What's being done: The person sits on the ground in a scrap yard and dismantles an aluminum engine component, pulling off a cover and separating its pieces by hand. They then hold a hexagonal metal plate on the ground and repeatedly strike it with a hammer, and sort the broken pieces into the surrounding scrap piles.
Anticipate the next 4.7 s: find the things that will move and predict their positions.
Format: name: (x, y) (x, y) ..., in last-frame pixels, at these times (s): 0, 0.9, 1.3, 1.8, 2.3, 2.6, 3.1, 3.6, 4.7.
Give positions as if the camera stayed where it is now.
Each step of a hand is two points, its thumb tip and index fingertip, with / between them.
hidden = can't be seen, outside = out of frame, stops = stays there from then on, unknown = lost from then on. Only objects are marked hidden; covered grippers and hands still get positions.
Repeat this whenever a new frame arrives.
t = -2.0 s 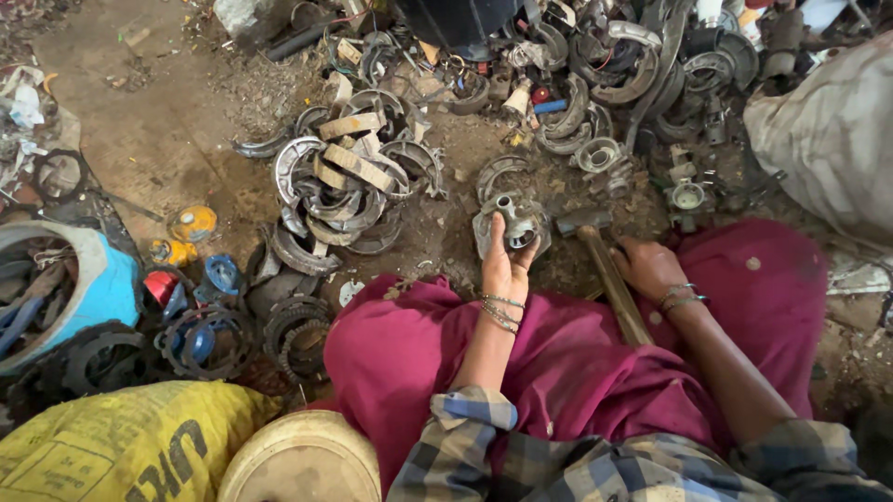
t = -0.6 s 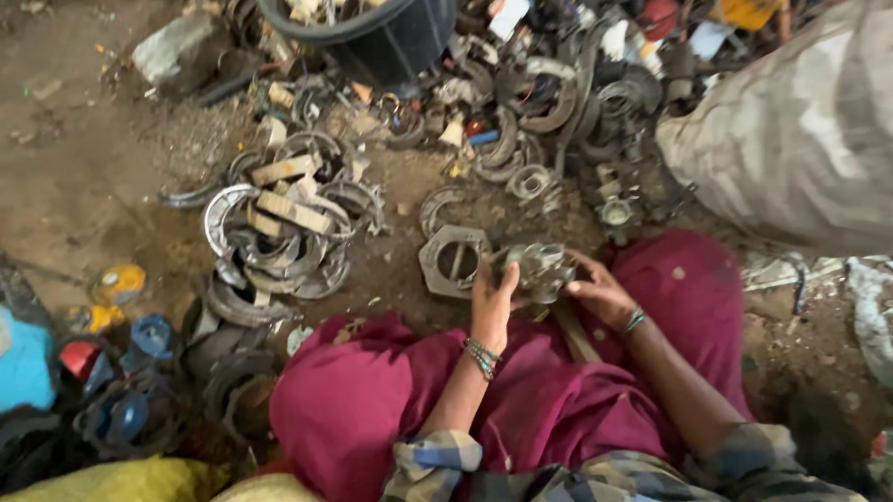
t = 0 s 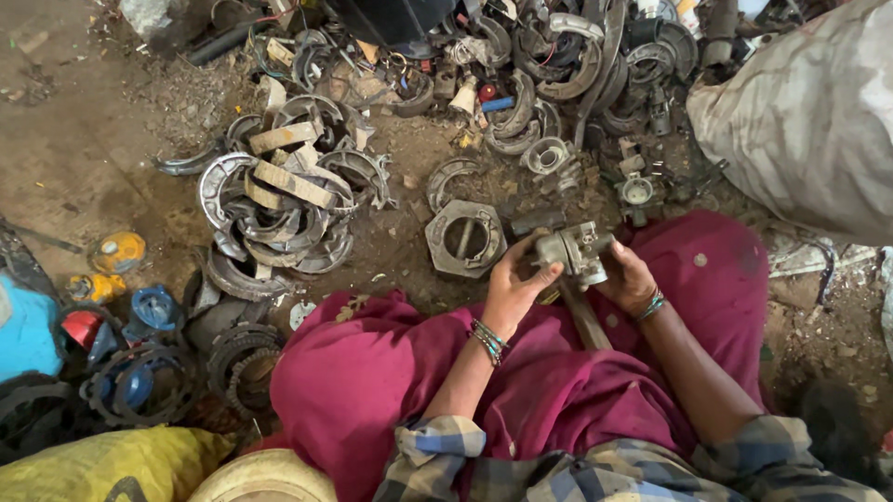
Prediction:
small grey carburetor body: (582, 254) (591, 217) (580, 249) (652, 98) hidden hidden hidden hidden hidden
round metal bowl cover: (551, 254) (529, 246) (520, 253) (525, 248) (465, 188) (290, 223) (216, 282) (287, 231) (463, 198)
large silver carburetor body: (551, 162) (551, 162) (551, 162) (551, 162) (551, 162) (551, 162) (551, 162) (551, 162) (564, 178)
left hand: (557, 265)/(545, 233) (509, 240)/(529, 242) (505, 244)/(517, 246) (509, 238)/(525, 245) (439, 187)/(463, 182) (261, 236)/(273, 215) (188, 285)/(190, 266) (255, 241)/(284, 216) (471, 212)/(450, 178)
right hand: (613, 229)/(577, 226) (616, 220)/(609, 216) (609, 223)/(600, 224) (683, 97)/(659, 85) (573, 217)/(575, 193) (571, 212)/(573, 193) (570, 239)/(567, 223) (568, 239)/(570, 226) (565, 217)/(588, 157)

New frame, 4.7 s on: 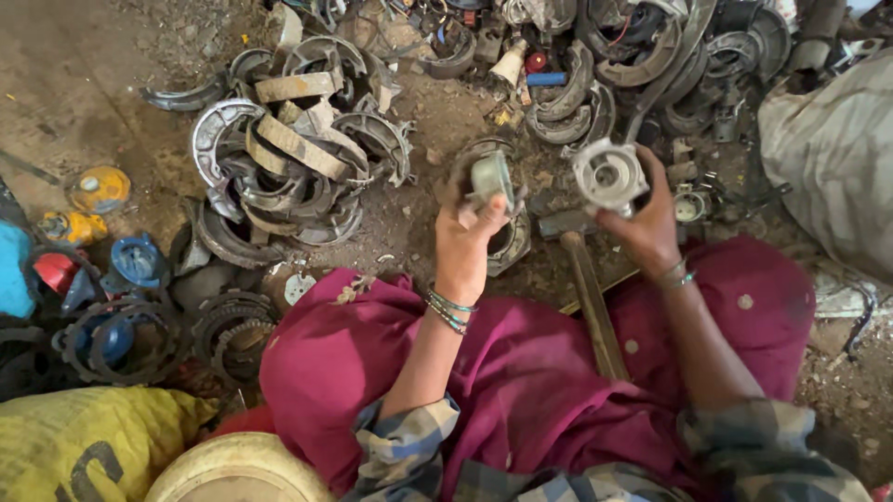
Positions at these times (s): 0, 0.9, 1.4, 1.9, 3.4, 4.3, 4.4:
round metal bowl cover: (491, 181) (544, 224) (547, 231) (547, 229) (642, 305) (573, 243) (570, 242)
large silver carburetor body: (610, 177) (582, 214) (584, 214) (583, 213) (656, 240) (600, 215) (598, 215)
left hand: (499, 199)/(479, 155) (562, 251)/(530, 196) (568, 261)/(533, 205) (566, 252)/(522, 212) (631, 325)/(630, 283) (592, 270)/(549, 211) (589, 268)/(546, 211)
right hand: (593, 211)/(631, 148) (556, 247)/(606, 189) (553, 251)/(600, 197) (552, 252)/(598, 198) (664, 271)/(713, 256) (570, 255)/(630, 208) (567, 257)/(626, 208)

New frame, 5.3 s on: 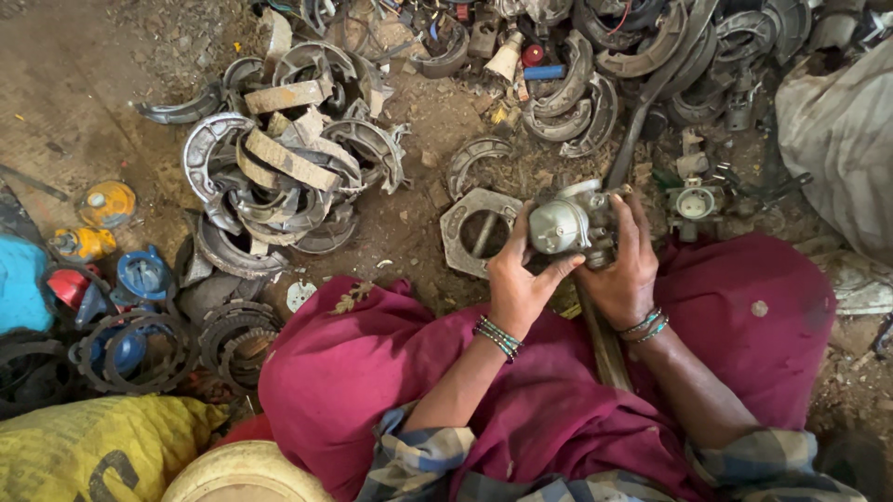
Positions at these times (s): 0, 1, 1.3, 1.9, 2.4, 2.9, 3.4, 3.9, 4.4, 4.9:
round metal bowl cover: (555, 227) (550, 229) (549, 234) (544, 265) (574, 315) (602, 400) (497, 481) stops
large silver carburetor body: (589, 220) (609, 208) (622, 205) (626, 208) (639, 221) (669, 250) (658, 245) (614, 239) (589, 216) (560, 203)
left hand: (582, 257)/(530, 200) (585, 241)/(552, 184) (592, 239)/(562, 179) (602, 257)/(551, 178) (631, 285)/(574, 227) (604, 315)/(590, 317) (621, 318)/(631, 316) (603, 288)/(604, 263) (579, 226)/(569, 205) (534, 220)/(540, 192)
right hand: (567, 254)/(616, 196) (582, 257)/(650, 192) (589, 255)/(664, 194) (589, 297)/(681, 202) (623, 304)/(698, 221) (644, 348)/(734, 244) (643, 328)/(715, 240) (660, 301)/(669, 228) (672, 302)/(665, 227) (673, 285)/(701, 231)

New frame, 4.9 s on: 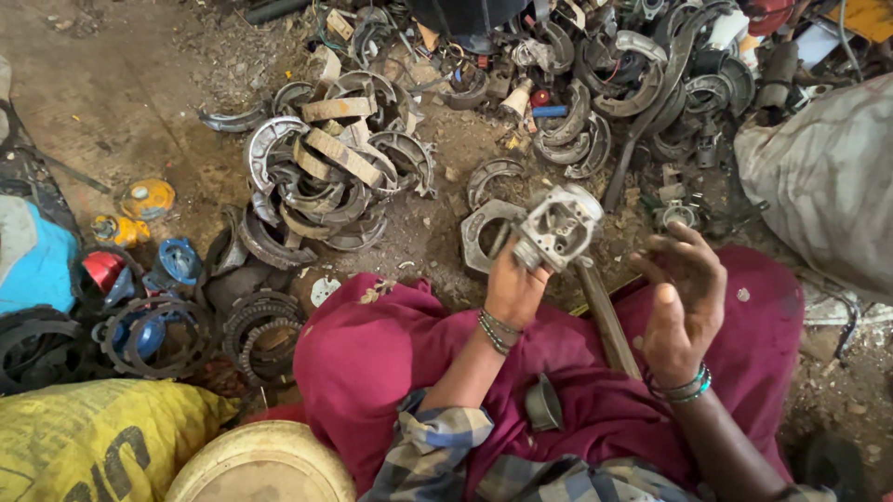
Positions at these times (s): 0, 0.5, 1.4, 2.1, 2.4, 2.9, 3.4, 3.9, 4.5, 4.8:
large silver carburetor body: (558, 230) (567, 252) (590, 257) (584, 252) (581, 254) (584, 258) (587, 258) (576, 262) (569, 262) (600, 248)
left hand: (534, 244)/(540, 220) (520, 226)/(551, 221) (553, 246)/(576, 262) (580, 251)/(579, 247) (577, 251)/(576, 248) (575, 254)/(575, 237) (580, 260)/(578, 243) (571, 253)/(573, 247) (562, 246)/(557, 240) (563, 247)/(578, 253)
right hand: (667, 281)/(685, 238) (586, 302)/(617, 248) (642, 268)/(634, 233) (628, 261)/(606, 254) (627, 264)/(604, 255) (624, 265)/(606, 245) (626, 263)/(609, 244) (616, 265)/(595, 259) (611, 262)/(585, 253) (650, 255)/(619, 248)

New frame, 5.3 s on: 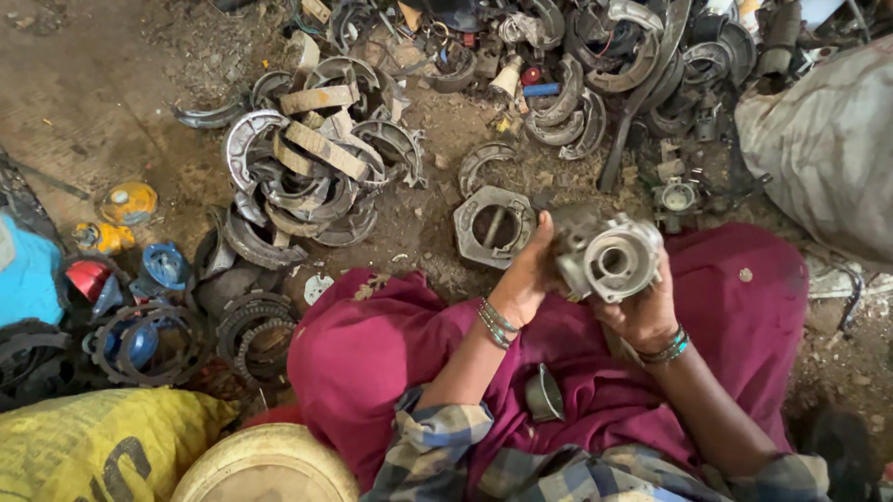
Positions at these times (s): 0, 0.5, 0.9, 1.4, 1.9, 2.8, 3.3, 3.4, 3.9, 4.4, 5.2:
round metal bowl cover: (544, 395) (544, 395) (544, 395) (546, 388) (593, 308) (597, 273) (622, 248) (652, 236) (646, 244) (620, 257) (620, 258)
large silver carburetor body: (608, 257) (584, 261) (548, 229) (529, 208) (505, 199) (550, 214) (570, 222) (573, 223) (582, 240) (578, 245) (578, 250)
left hand: (541, 218)/(583, 222) (550, 223)/(577, 225) (527, 226)/(517, 198) (476, 187)/(494, 183) (464, 196)/(490, 184) (507, 201)/(533, 197) (528, 208)/(541, 195) (530, 209)/(542, 196) (559, 221)/(564, 207) (563, 222)/(571, 211) (563, 223)/(574, 212)
right hand: (658, 235)/(613, 227) (632, 230)/(573, 257) (573, 306)/(567, 302) (562, 401)/(550, 334) (621, 283)/(573, 294) (585, 284)/(624, 233) (616, 246)/(663, 199) (651, 229)/(671, 190) (648, 247)/(666, 211) (618, 273)/(639, 217) (625, 276)/(644, 215)

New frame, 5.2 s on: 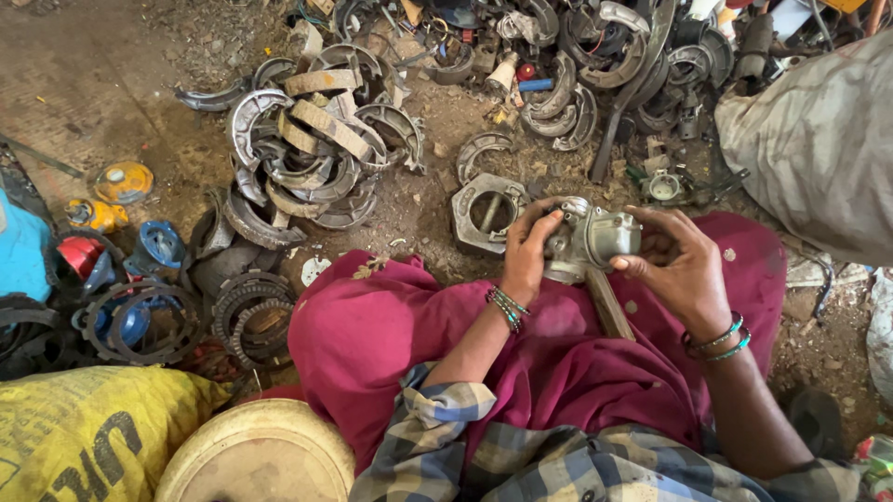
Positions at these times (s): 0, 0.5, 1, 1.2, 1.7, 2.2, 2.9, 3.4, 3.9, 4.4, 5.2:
round metal bowl cover: (613, 238) (607, 240) (602, 245) (602, 247) (604, 251) (603, 248) (594, 232) (571, 235) (538, 228) (303, 173) (188, 215)
large silver carburetor body: (569, 241) (567, 247) (563, 252) (564, 252) (565, 253) (561, 245) (463, 233) outside hidden hidden hidden
left hand: (554, 217)/(565, 206) (551, 217)/(562, 211) (551, 219)/(563, 216) (552, 219)/(563, 216) (554, 220)/(568, 213) (553, 217)/(563, 209) (430, 223)/(451, 218) outside (549, 243)/(538, 221) (288, 153)/(297, 152) (131, 195)/(129, 175)
right hand: (615, 265)/(632, 207) (620, 248)/(626, 216) (612, 253)/(630, 225) (613, 253)/(631, 227) (611, 262)/(631, 230) (603, 276)/(626, 227) (620, 216)/(595, 217) (585, 217)/(565, 215) (590, 211)/(551, 219) (589, 201)/(578, 195) (585, 205)/(573, 198)

